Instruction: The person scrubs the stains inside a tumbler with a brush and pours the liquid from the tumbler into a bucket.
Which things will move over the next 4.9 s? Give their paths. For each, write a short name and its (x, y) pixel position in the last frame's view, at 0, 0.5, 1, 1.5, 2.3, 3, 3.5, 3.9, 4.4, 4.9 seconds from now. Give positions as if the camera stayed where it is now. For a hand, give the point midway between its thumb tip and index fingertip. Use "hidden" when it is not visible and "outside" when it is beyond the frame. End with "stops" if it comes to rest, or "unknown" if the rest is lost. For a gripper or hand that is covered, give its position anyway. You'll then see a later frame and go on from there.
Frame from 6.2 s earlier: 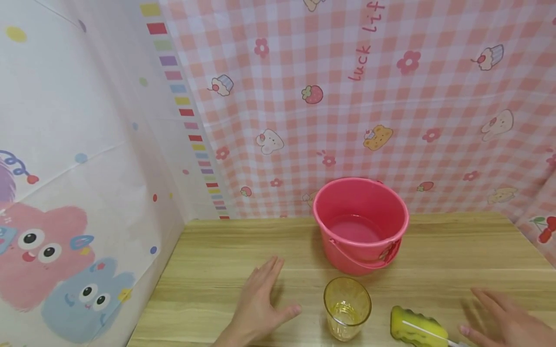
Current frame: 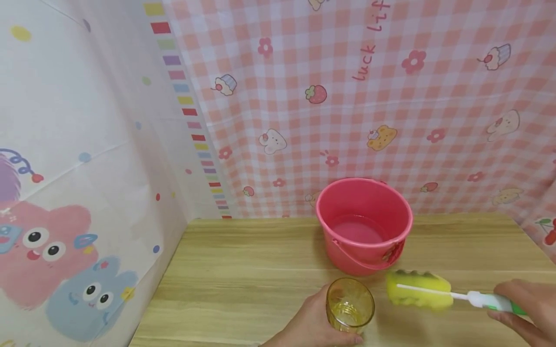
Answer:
yellow sponge brush with green and white handle: hidden (415, 283) (395, 287) (382, 293) (365, 298) (357, 303) (354, 307) (353, 307) (350, 309) (349, 311)

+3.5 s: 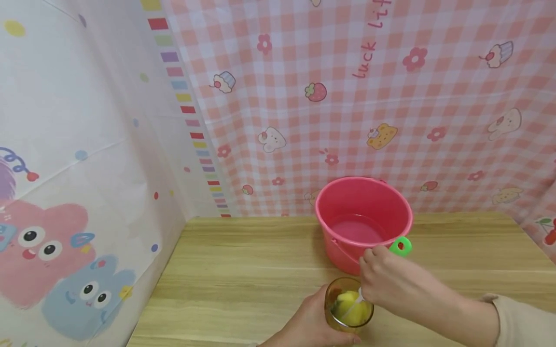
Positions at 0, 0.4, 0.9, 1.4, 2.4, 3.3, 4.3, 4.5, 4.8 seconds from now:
right hand: (374, 267) (367, 267) (367, 277) (360, 279) (357, 274) (361, 277) (361, 272) (363, 274) (366, 274)

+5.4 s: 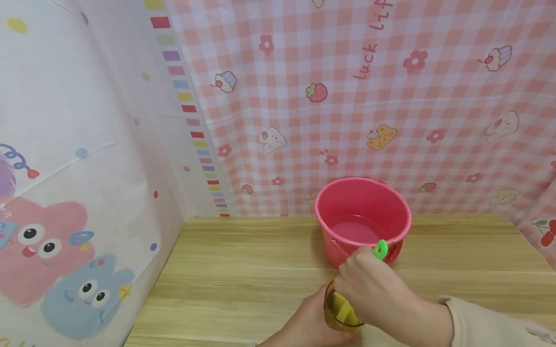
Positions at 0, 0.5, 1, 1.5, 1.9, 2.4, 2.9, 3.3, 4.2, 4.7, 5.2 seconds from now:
yellow sponge brush with green and white handle: (344, 308) (348, 303) (351, 307) (343, 305) (347, 301) (354, 304) (348, 309) (344, 304) (356, 302) (349, 305) (347, 299)
right hand: (358, 277) (362, 268) (369, 274) (358, 273) (362, 265) (373, 271) (369, 276) (362, 271) (379, 267) (374, 272) (369, 266)

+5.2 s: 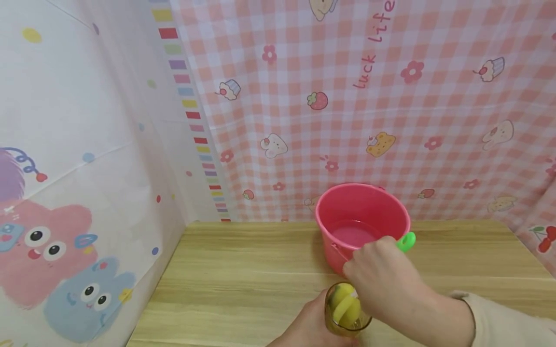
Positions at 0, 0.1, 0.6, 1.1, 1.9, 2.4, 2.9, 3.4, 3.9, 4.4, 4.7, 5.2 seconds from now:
yellow sponge brush with green and white handle: (347, 302) (348, 301) (356, 299) (356, 306) (344, 299) (359, 296) (363, 304) (352, 302) (349, 294) (361, 294) (366, 302) (358, 302)
right hand: (369, 270) (371, 268) (380, 268) (379, 275) (365, 268) (382, 265) (390, 271) (379, 269) (372, 263) (391, 263) (397, 269) (393, 271)

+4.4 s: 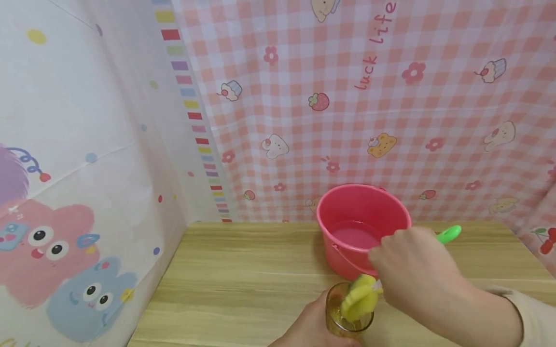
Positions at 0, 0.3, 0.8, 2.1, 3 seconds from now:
yellow sponge brush with green and white handle: (361, 295) (367, 303) (359, 303) (372, 300) (383, 304)
right hand: (392, 264) (398, 270) (394, 272) (429, 283) (448, 298)

